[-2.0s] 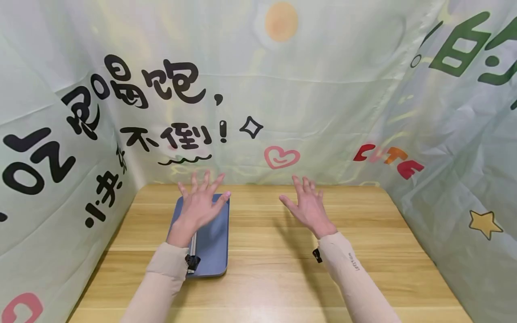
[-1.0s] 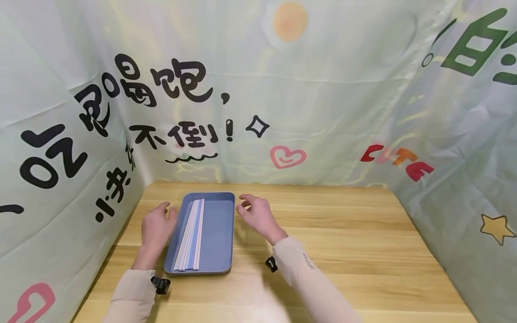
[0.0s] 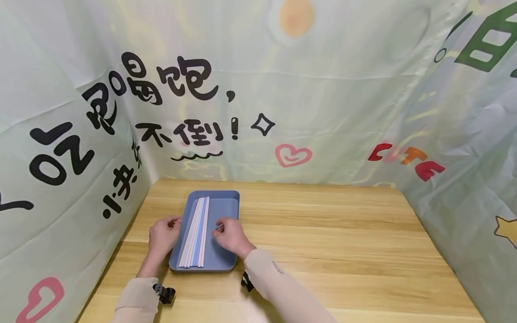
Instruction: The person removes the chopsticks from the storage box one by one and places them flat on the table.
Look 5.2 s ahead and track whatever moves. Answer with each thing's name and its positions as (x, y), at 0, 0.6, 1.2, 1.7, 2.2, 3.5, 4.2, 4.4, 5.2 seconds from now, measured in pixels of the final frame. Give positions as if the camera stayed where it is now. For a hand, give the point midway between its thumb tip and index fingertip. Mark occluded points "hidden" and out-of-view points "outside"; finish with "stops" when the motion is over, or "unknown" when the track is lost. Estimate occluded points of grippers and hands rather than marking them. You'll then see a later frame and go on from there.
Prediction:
pale pink chopstick: (205, 231) (205, 231) (205, 231) (206, 231) (207, 232) (210, 232) (227, 212) (233, 211) (248, 223)
right hand: (217, 229) (212, 235) (207, 240) (207, 243) (211, 242) (212, 247) (229, 223) (236, 223) (251, 234)

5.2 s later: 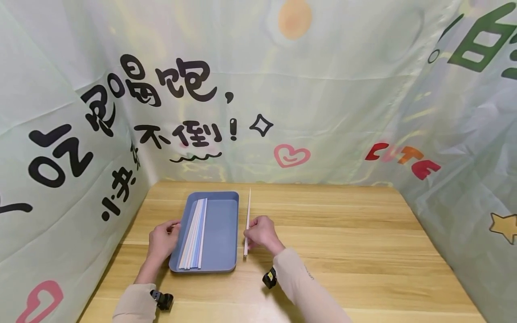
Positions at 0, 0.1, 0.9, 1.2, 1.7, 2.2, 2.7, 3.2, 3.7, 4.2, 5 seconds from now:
right hand: (251, 234) (251, 235) (254, 242) (254, 243) (254, 244) (255, 242) (242, 222) (227, 223) (214, 232) (207, 242) (204, 244)

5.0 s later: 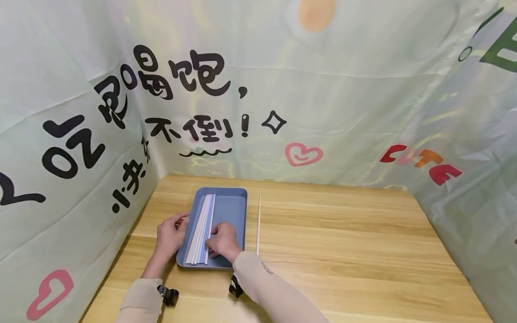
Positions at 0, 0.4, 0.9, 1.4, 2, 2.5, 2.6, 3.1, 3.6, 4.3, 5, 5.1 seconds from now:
pale pink chopstick: (211, 228) (211, 228) (214, 228) (215, 228) (219, 228) (222, 220) (225, 217) (239, 214) (250, 215) (264, 220) (268, 226) (269, 226)
right hand: (212, 241) (214, 242) (216, 242) (217, 242) (219, 241) (225, 232) (226, 230) (241, 225) (252, 226) (267, 231) (272, 237) (272, 238)

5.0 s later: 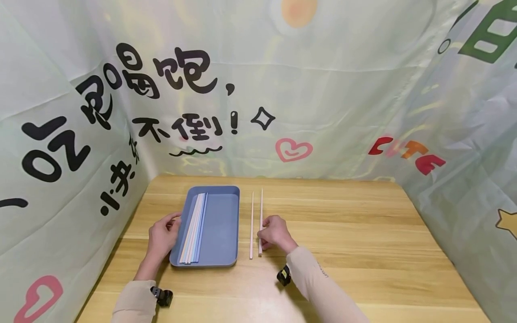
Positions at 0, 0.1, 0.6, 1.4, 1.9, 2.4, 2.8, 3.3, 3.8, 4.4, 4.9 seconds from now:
right hand: (265, 233) (265, 234) (264, 234) (262, 228) (243, 218) (225, 221) (214, 232) (206, 239) (204, 242) stops

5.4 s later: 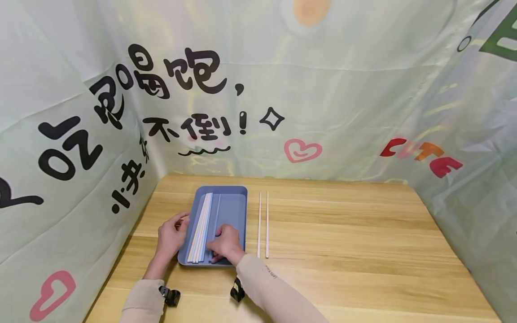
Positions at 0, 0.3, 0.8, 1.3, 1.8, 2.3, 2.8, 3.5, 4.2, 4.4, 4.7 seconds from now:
blue chopstick: (215, 227) (218, 227) (223, 220) (238, 214) (257, 211) (268, 213) (274, 219) (274, 223) stops
right hand: (214, 245) (215, 244) (223, 236) (238, 228) (257, 225) (270, 228) (278, 234) (278, 238) (278, 239) (278, 238) (274, 229)

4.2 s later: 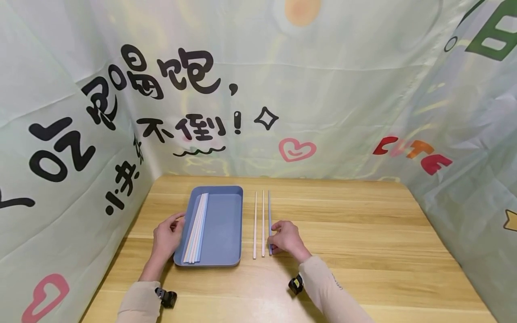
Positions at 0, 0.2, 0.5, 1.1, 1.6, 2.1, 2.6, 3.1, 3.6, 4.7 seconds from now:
right hand: (274, 237) (274, 237) (270, 228) (244, 216) (227, 218) (217, 225) (210, 234) (207, 236) stops

